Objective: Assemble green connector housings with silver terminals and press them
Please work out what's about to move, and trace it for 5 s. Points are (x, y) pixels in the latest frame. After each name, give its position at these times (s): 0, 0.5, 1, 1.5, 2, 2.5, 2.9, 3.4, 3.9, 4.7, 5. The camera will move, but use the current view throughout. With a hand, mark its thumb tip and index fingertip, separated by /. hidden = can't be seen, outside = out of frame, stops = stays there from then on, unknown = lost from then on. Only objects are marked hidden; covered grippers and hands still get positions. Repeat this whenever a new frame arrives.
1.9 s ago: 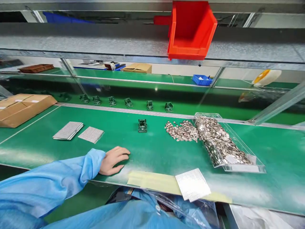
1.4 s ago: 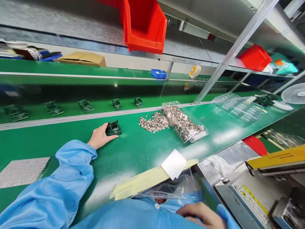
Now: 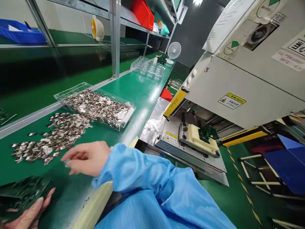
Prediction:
green connector housing: hidden (19, 219) (18, 223) (23, 225) outside outside (65, 184) (110, 152) (108, 150) (93, 168) (94, 168)
small silver terminal: (67, 163) (48, 201) (34, 216) (37, 216) hidden hidden hidden hidden hidden hidden hidden
right hand: (60, 165)/(60, 162) (50, 197)/(58, 195) (32, 214)/(36, 215) (31, 215)/(42, 213) (19, 227)/(43, 213) (35, 223)/(55, 212) (126, 177)/(126, 176) (118, 177)/(117, 184) (123, 177)/(125, 182) (104, 166)/(105, 167) (95, 167)/(98, 169)

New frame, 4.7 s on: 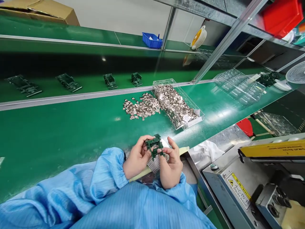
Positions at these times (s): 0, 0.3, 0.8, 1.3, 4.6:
green connector housing: (154, 146) (155, 147) (161, 154) hidden hidden
left hand: (154, 148)/(153, 139) (153, 149)/(153, 140) (159, 157)/(159, 144) outside (99, 117)/(95, 110)
right hand: (161, 152)/(161, 153) (156, 147)/(155, 150) (162, 165)/(172, 142) unknown

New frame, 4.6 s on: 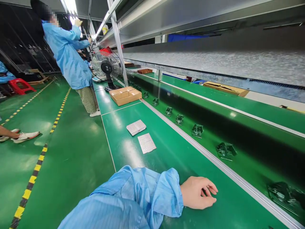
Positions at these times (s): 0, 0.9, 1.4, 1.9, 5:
green connector housing: (286, 198) (286, 198) (286, 198) outside hidden
green connector housing: (226, 151) (226, 151) (239, 160) hidden hidden
left hand: (218, 207)/(219, 193) (212, 168)/(209, 158) (254, 171)/(248, 159) outside unknown

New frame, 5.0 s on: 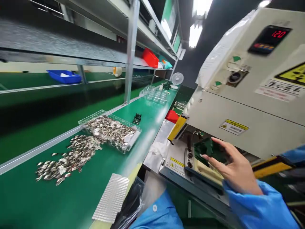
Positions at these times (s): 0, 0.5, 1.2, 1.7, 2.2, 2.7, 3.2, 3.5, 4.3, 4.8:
green connector housing: (206, 151) (141, 120) (135, 115) stops
small silver terminal: hidden hidden hidden hidden hidden (62, 171) outside outside hidden hidden
right hand: (203, 152)/(208, 138) (135, 119)/(139, 116) (60, 182)/(56, 183) (64, 173)/(66, 174) (67, 175)/(66, 174) (65, 171)/(66, 174) outside outside outside outside

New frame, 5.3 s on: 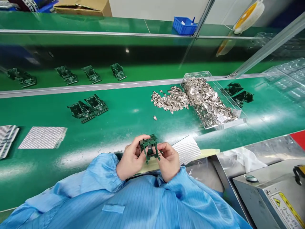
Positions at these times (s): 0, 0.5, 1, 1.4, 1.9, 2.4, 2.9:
green connector housing: (150, 148) (171, 166) (200, 142) (196, 146) (199, 144) (188, 146) (188, 148)
left hand: (149, 148)/(149, 138) (170, 168)/(172, 157) (205, 145)/(201, 133) (192, 147)/(198, 137) (194, 145)/(200, 136) (188, 148)/(187, 138) (184, 149)/(187, 139)
right hand: (152, 148)/(155, 150) (176, 169)/(176, 172) (185, 165)/(179, 166) (188, 169)/(180, 174) (174, 169)/(176, 176) (203, 167)/(199, 164) (190, 148)/(188, 150)

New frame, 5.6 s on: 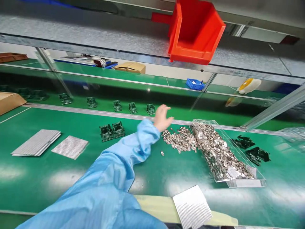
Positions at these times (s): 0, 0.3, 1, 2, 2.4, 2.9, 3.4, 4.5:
green connector housing: (151, 109) (152, 108) (138, 150) (150, 169) (150, 171) (150, 174) (156, 183) (210, 201)
small silver terminal: (162, 153) (162, 153) (161, 152) (152, 172) (154, 174) hidden hidden hidden
left hand: (174, 120)/(172, 111) (155, 109)/(148, 103) (139, 161)/(134, 139) (151, 177)/(148, 161) (151, 179)/(149, 163) (149, 176)/(150, 165) (157, 183)/(157, 173) (209, 204)/(206, 188)

